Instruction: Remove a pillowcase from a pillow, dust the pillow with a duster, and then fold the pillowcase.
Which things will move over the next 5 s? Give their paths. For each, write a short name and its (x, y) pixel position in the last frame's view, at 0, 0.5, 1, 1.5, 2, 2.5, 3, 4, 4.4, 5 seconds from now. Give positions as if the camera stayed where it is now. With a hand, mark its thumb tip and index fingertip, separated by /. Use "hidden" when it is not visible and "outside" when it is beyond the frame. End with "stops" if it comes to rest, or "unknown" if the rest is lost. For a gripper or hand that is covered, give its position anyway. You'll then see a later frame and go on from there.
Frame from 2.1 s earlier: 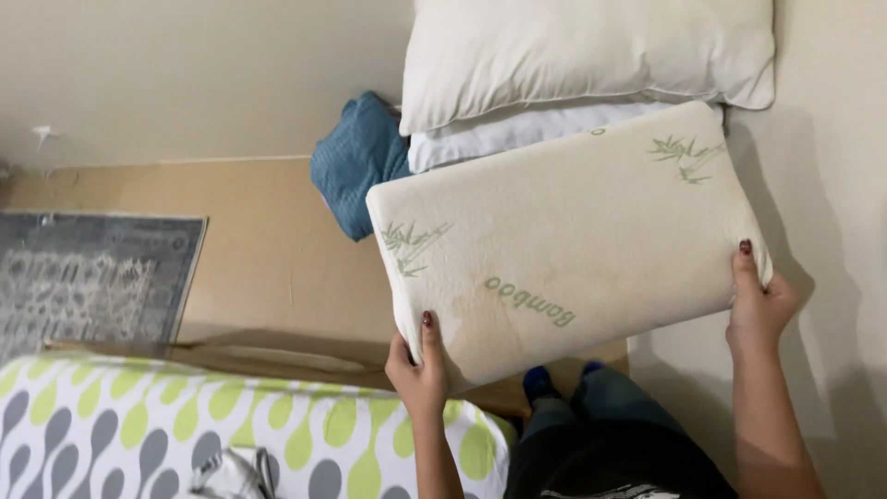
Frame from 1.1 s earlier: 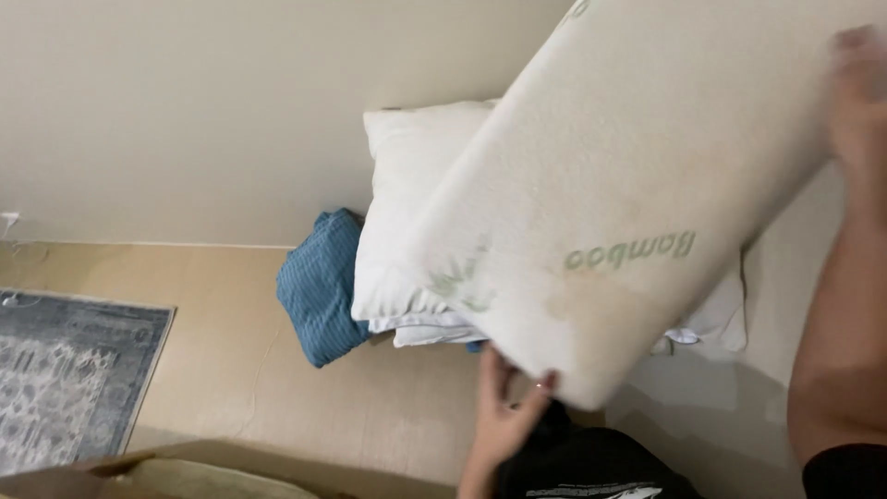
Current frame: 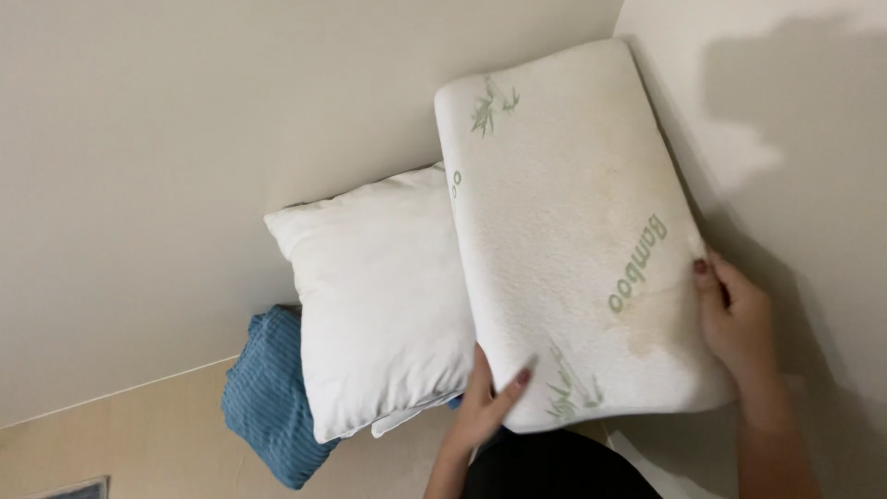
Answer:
bamboo-print memory foam pillow: (582, 238) (577, 210) (577, 178) (577, 178) hidden hidden hidden hidden hidden hidden
left hand: (518, 370)/(488, 329) (534, 336)/(518, 304) (489, 377)/(494, 361) (500, 441)/(487, 423) outside outside outside outside outside outside
right hand: (697, 277)/(699, 259) (537, 261)/(535, 221) (452, 354)/(424, 332) outside outside outside outside outside outside outside

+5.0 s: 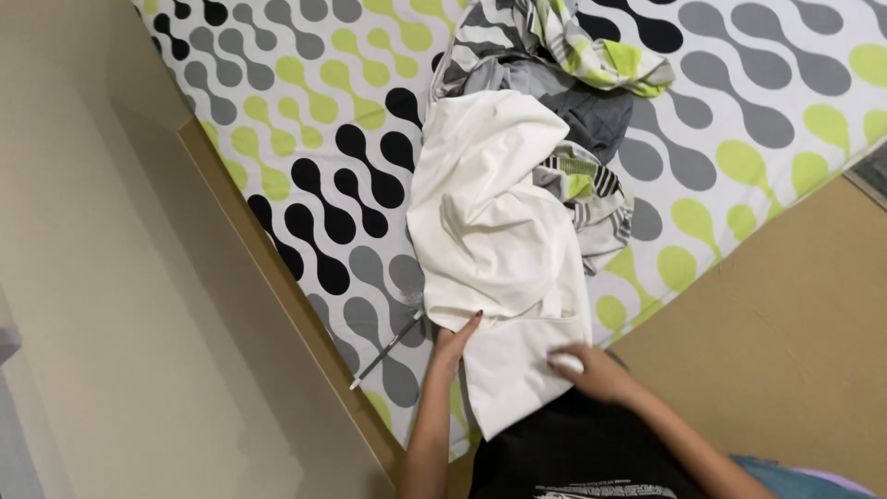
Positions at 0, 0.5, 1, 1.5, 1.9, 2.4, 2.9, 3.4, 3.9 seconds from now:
white pillowcase: (502, 249) (483, 229) (509, 263) (537, 289) (532, 347) (504, 296) (502, 281) (489, 304) (552, 335)
left hand: (473, 317)/(467, 313) (464, 341)/(462, 340) (522, 356)/(518, 346) (538, 409)/(528, 400) (424, 456)/(425, 435) (377, 357)/(388, 342) (443, 388)/(453, 399) (391, 417)/(407, 418) (451, 442)/(453, 446)
right hand: (552, 369)/(548, 357) (528, 355)/(525, 340) (599, 328)/(596, 330) (569, 330)/(560, 309) (633, 228)/(639, 215) (624, 170)/(609, 165) (596, 276)/(594, 268) (591, 235)/(581, 233) (697, 298)/(701, 280)

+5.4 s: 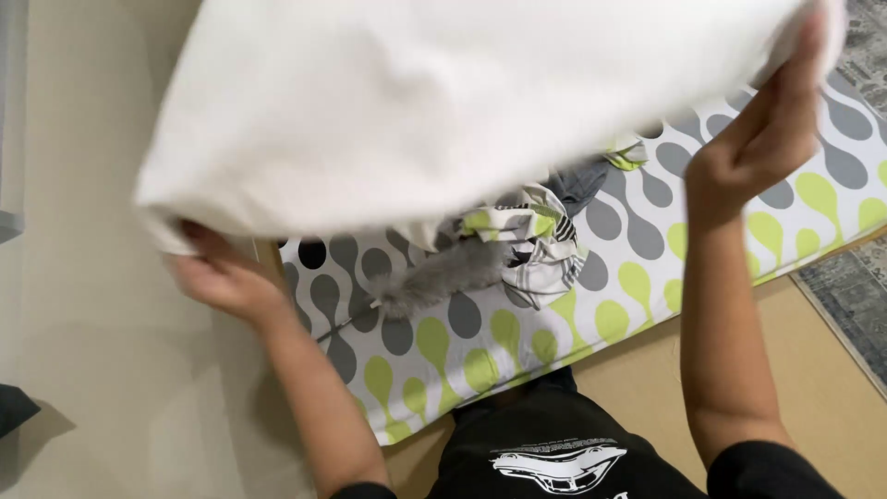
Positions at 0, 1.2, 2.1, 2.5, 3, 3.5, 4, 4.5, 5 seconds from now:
white pillowcase: (464, 97) (475, 247) (488, 234) (500, 242) (476, 217) (495, 248) (524, 307) (550, 333) (550, 339)
left hand: (206, 241)/(211, 210) (420, 418)/(420, 429) (391, 222)/(390, 217) (388, 197)/(362, 196) (336, 189)/(336, 189) (353, 303)/(354, 298) (391, 415)/(400, 412) (462, 440)/(463, 448) (463, 445)/(453, 451)
right hand: (744, 103)/(764, 48) (651, 349)/(640, 343) (544, 162)/(537, 158) (518, 112)/(529, 103) (541, 96)/(548, 98) (631, 188)/(626, 179) (693, 309)/(689, 298) (698, 367)/(692, 359) (663, 361)/(676, 349)

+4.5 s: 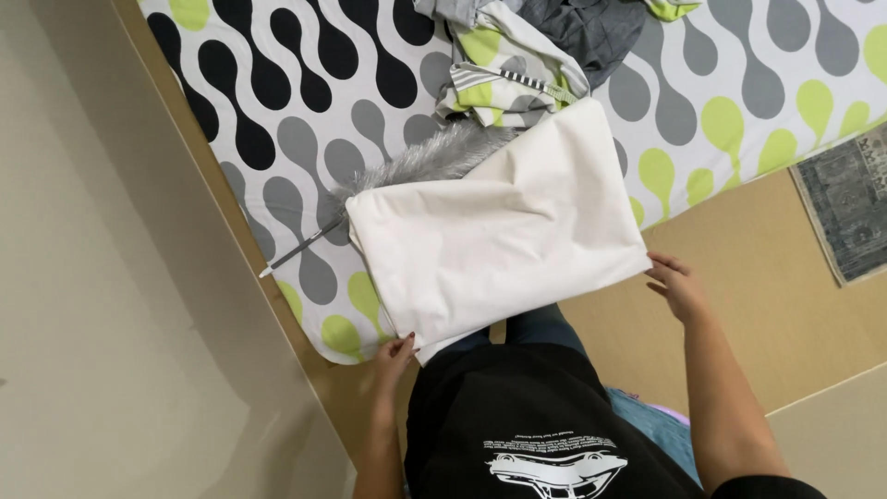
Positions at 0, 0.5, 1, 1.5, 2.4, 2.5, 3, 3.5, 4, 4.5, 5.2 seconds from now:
white pillowcase: (506, 229) (506, 233) (503, 224) (496, 230) (526, 108) (491, 124) (481, 159) (478, 168) (483, 176) (468, 143) (457, 238)
left hand: (414, 339)/(415, 344) (414, 345)/(406, 347) (430, 338)/(410, 340) (418, 335)/(410, 342) (261, 190)/(274, 181) (306, 216)/(317, 217) (333, 237)/(341, 242) (360, 256)/(354, 255) (341, 249)/(350, 256) (269, 155)/(232, 133) (337, 260)/(335, 275)
right hand: (653, 266)/(647, 257) (616, 254)/(631, 241) (615, 240)/(628, 229) (615, 253)/(619, 252) (763, 158)/(753, 169) (663, 195)/(652, 205) (624, 231)/(619, 232) (592, 248)/(599, 250) (616, 246)/(606, 247) (669, 141)/(661, 148) (571, 288)/(583, 307)

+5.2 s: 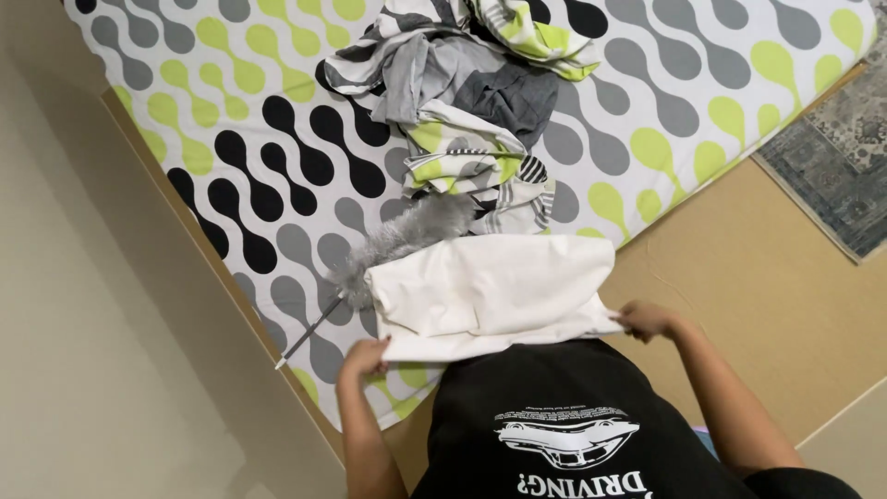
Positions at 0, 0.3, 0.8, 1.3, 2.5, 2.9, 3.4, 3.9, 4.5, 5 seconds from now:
white pillowcase: (488, 294) (484, 202) (493, 188) (492, 237) (483, 253) (445, 218) (451, 153) (488, 273) stops
left hand: (388, 340)/(389, 354) (290, 209)/(311, 224) (311, 292)/(321, 295) (401, 328)/(409, 334) (459, 334)/(457, 330) (344, 260)/(337, 245) (286, 150)/(295, 136) (412, 339)/(411, 332) (433, 287)/(417, 285) (412, 252)/(411, 261)
right hand: (607, 312)/(625, 327) (667, 132)/(673, 155) (677, 205)/(671, 209) (605, 287)/(614, 271) (507, 189)/(519, 175) (571, 138)/(565, 150) (625, 110)/(652, 76) (589, 304)/(593, 293) (573, 267)/(584, 266) (556, 224)/(564, 232)

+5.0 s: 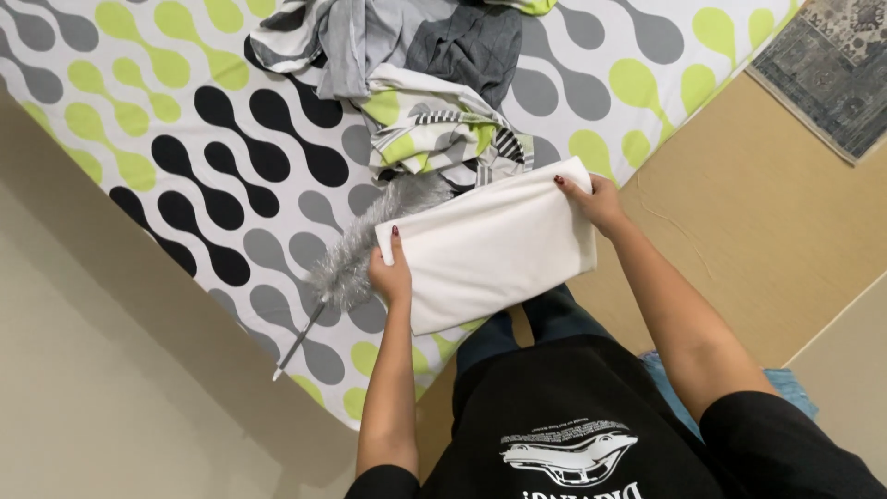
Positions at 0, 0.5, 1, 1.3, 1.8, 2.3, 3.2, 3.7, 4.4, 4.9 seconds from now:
white pillowcase: (488, 247) (488, 251) (480, 217) (482, 220) (482, 220) (482, 220) (482, 220) (492, 219) (506, 208) (522, 236)
left hand: (396, 235)/(397, 245) (399, 241)/(397, 252) (471, 240)/(449, 222) (497, 235)/(480, 206) (496, 237)/(479, 205) (445, 228)/(425, 201) (443, 227)/(423, 202) (415, 222)/(385, 219) (487, 261)/(472, 231) (470, 325)/(461, 330)
right hand: (559, 180)/(568, 185) (547, 177)/(562, 194) (520, 198)/(532, 169) (496, 223)/(492, 193) (496, 223)/(492, 194) (498, 217)/(495, 187) (498, 216)/(494, 188) (576, 153)/(587, 141) (513, 249)/(520, 215) (558, 206)/(564, 181)

